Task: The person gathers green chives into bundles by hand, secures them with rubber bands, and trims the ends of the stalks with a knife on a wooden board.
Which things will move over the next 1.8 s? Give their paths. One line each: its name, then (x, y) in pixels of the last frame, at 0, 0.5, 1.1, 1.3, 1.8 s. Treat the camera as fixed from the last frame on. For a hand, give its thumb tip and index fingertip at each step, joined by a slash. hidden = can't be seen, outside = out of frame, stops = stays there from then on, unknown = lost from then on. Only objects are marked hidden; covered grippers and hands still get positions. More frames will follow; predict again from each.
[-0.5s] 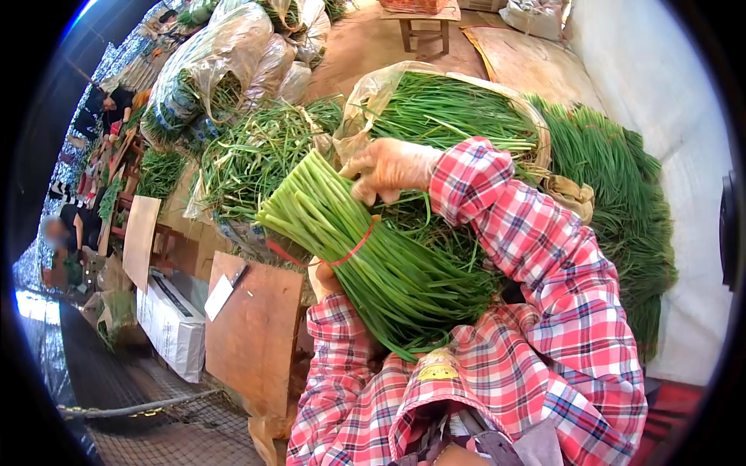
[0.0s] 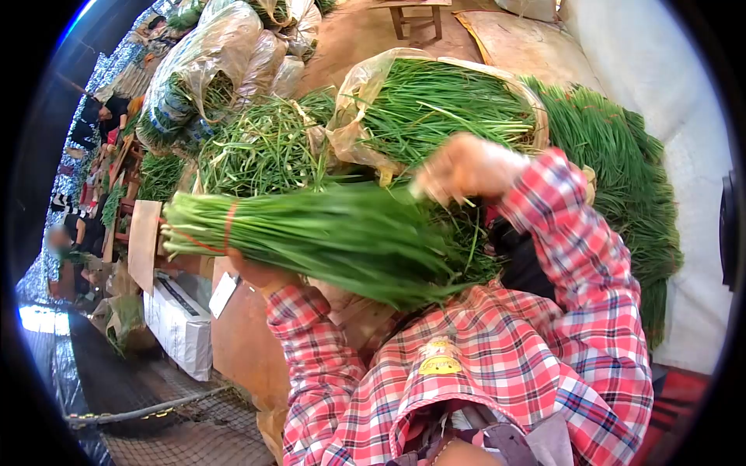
banded bundle of green chives: (315, 239) (291, 194) (331, 204) (358, 193) (434, 177)
left hand: (243, 239)/(245, 208) (183, 265)/(183, 240) (272, 239)/(279, 213) (273, 269)/(291, 246) (414, 222)/(406, 194)
right hand: (428, 189)/(418, 189) (455, 268)/(448, 270) (390, 173)/(360, 181) (388, 180)/(368, 190) (438, 211)/(429, 206)

